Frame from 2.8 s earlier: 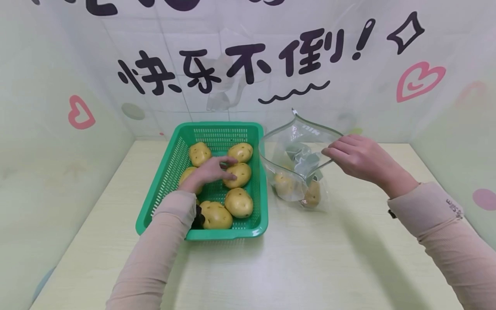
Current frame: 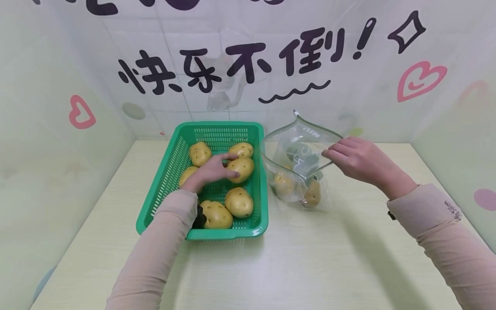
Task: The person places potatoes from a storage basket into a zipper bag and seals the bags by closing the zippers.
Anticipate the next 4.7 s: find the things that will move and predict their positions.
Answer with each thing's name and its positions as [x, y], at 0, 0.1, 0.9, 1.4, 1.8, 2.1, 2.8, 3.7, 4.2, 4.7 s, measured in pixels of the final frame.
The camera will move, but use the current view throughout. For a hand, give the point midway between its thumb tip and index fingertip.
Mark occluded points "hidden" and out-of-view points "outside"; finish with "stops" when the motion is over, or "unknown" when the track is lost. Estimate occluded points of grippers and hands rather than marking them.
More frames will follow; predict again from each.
oval yellow potato: [240, 170] [240, 169] [241, 153] [237, 138] [237, 127] [241, 120] [256, 118] [283, 129] [288, 133] [286, 192]
left hand: [233, 165] [233, 165] [232, 149] [229, 135] [227, 124] [229, 119] [244, 117] [270, 126] [275, 130] [274, 126]

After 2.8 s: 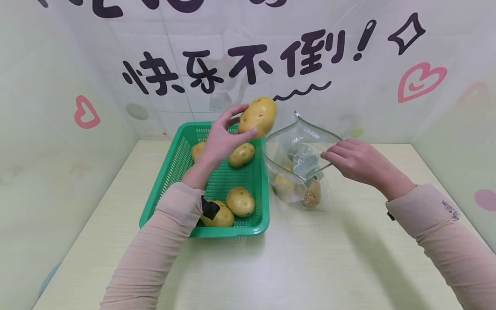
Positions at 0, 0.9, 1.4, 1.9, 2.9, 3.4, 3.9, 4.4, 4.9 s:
oval yellow potato: [257, 118] [283, 129] [288, 133] [286, 189] stops
left hand: [246, 118] [272, 127] [276, 131] [275, 126] [254, 136] [244, 148] [238, 161] [238, 174] [238, 187]

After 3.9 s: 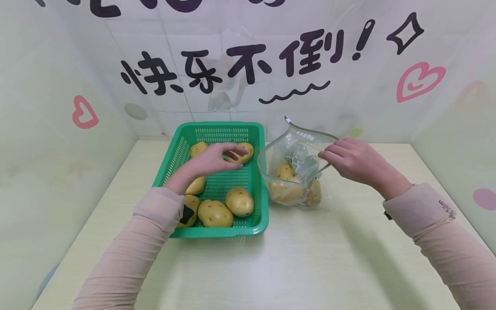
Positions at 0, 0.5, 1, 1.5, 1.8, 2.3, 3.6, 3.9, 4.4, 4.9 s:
round yellow potato: [239, 201] [239, 201] [239, 201] [240, 201] [240, 202] [240, 201] [240, 187] [240, 181] [240, 164] [243, 146]
left hand: [237, 161] [237, 174] [237, 187] [238, 196] [239, 198] [239, 199] [238, 185] [237, 179] [235, 161] [235, 141]

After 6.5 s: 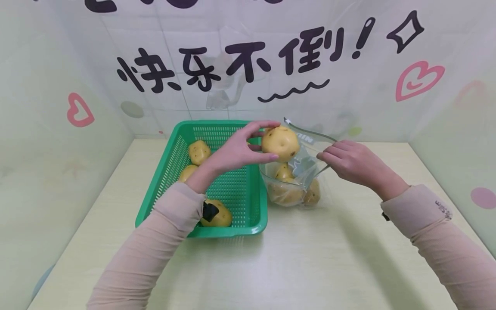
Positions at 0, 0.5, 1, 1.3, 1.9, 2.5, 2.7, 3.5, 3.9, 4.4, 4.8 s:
round yellow potato: [281, 144] [284, 146] [283, 158] [285, 177] stops
left hand: [272, 140] [279, 142] [279, 143] [268, 140] [245, 144] [226, 137] [221, 136] [207, 136] [211, 137] [225, 141] [230, 143]

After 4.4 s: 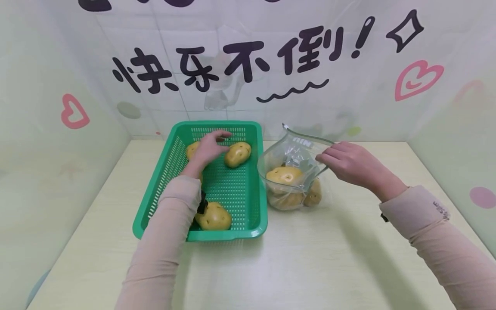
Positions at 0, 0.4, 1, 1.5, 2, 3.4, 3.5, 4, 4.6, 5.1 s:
oval yellow potato: [238, 154] [238, 154] [238, 154] [240, 153] [239, 153] [231, 142] [230, 140] [231, 131] [235, 123] [246, 116]
left hand: [224, 141] [228, 144] [233, 146] [232, 148] [231, 151] [223, 141] [221, 140] [221, 130] [225, 122] [236, 116]

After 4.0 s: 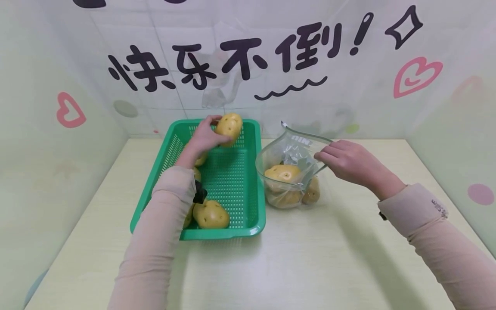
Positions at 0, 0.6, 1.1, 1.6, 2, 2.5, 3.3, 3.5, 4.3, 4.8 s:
clear zipper bag: [292, 168] [293, 169] [292, 168] [292, 168] [292, 169] [293, 169] [293, 169] [295, 167] [303, 147] [295, 146]
oval yellow potato: [229, 129] [232, 122] [243, 115] [274, 126] [286, 141] [281, 166] [280, 165] [282, 162] [296, 160] [285, 176]
left hand: [219, 128] [223, 120] [234, 114] [264, 126] [276, 141] [275, 149] [257, 153] [255, 148] [258, 113] [251, 103]
right hand: [315, 156] [316, 156] [314, 157] [315, 157] [315, 157] [315, 156] [317, 154] [322, 150] [344, 119] [333, 130]

